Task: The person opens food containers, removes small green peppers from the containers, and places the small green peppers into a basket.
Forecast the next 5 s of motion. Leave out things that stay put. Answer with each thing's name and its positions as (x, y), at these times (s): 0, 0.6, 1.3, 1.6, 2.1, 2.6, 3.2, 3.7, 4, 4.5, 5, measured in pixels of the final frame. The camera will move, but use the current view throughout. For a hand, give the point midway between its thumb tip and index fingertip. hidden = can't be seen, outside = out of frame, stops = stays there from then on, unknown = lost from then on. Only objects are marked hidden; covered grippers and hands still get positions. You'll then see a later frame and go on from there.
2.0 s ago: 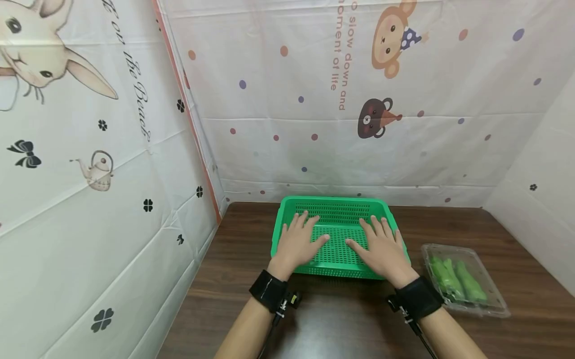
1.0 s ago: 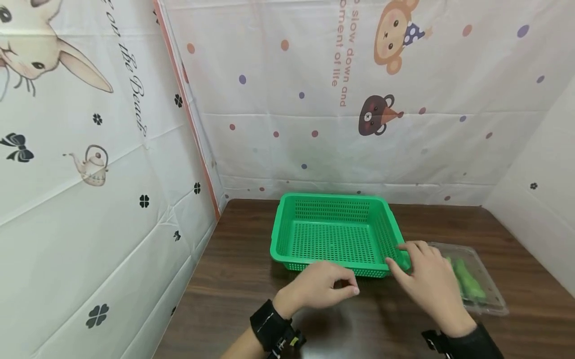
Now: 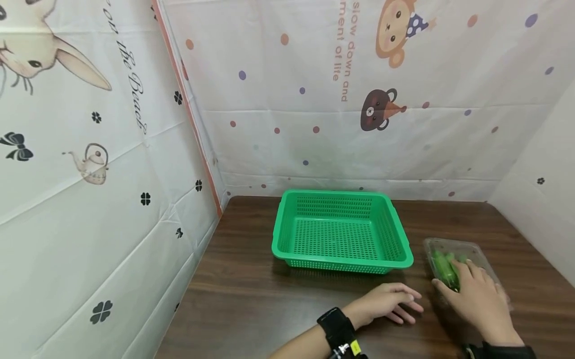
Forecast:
left hand: (423, 303) (444, 297) (453, 298) (455, 300) (454, 300) (450, 292) (447, 291) (451, 287) (452, 284) (446, 279) (445, 278)
right hand: (449, 273) (451, 271) (451, 276) (451, 275) (453, 275) (452, 274) (451, 275) (452, 278) (456, 277) (444, 267) (435, 262)

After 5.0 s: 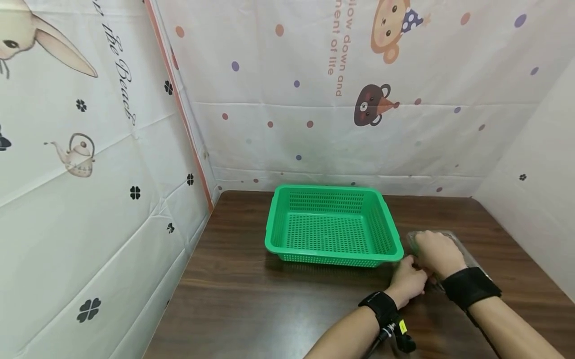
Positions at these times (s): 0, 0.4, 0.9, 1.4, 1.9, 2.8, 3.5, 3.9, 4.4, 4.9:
right hand: (425, 256) (421, 249) (428, 235) (434, 237) (462, 249) (516, 250) (522, 253) (528, 252) (535, 251) (536, 253)

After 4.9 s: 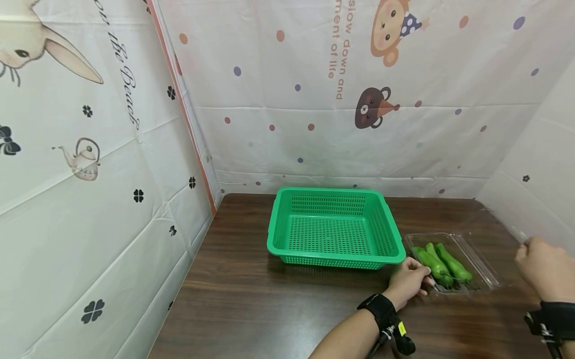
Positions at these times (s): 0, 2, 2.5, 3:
right hand: (540, 254) (548, 259) (547, 264) (548, 268)

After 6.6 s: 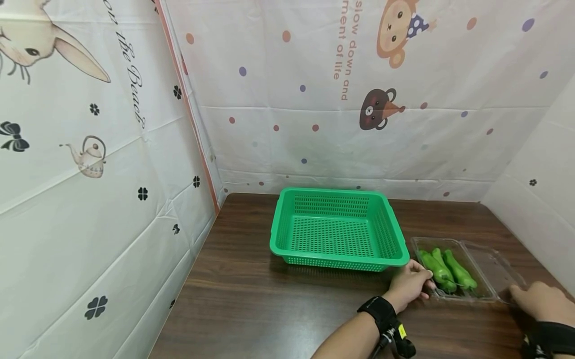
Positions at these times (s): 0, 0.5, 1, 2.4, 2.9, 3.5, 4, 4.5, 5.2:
left hand: (435, 277) (436, 277) (436, 276) (436, 277) (437, 283) (416, 343) (311, 228) (302, 236) (310, 263)

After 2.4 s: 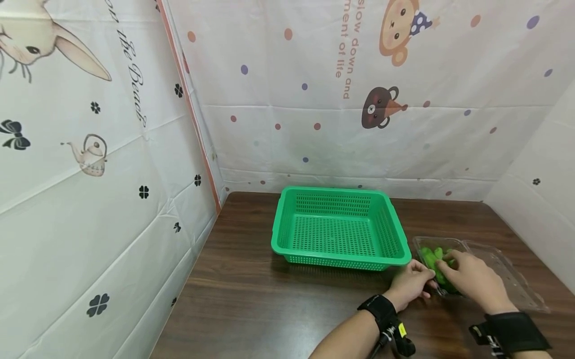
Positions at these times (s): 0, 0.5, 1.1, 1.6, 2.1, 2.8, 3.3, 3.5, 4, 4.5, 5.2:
left hand: (438, 277) (439, 283) (417, 342) (313, 227) (304, 235) (311, 263) stops

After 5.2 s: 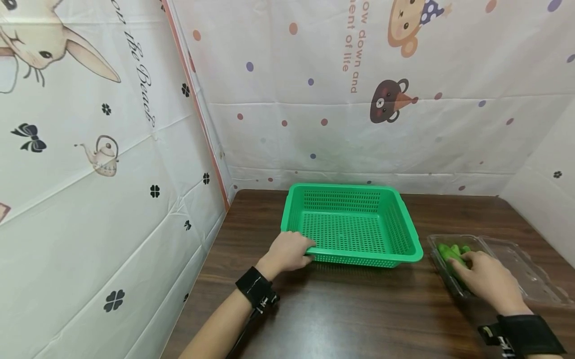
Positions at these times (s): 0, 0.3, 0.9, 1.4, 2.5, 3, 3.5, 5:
small green pepper: (452, 258) (451, 259) (454, 257) (457, 254) (456, 245) (447, 240) (434, 233) (407, 226)
right hand: (461, 262) (460, 263) (463, 260) (464, 258) (463, 249) (454, 244) (441, 238) (416, 232)

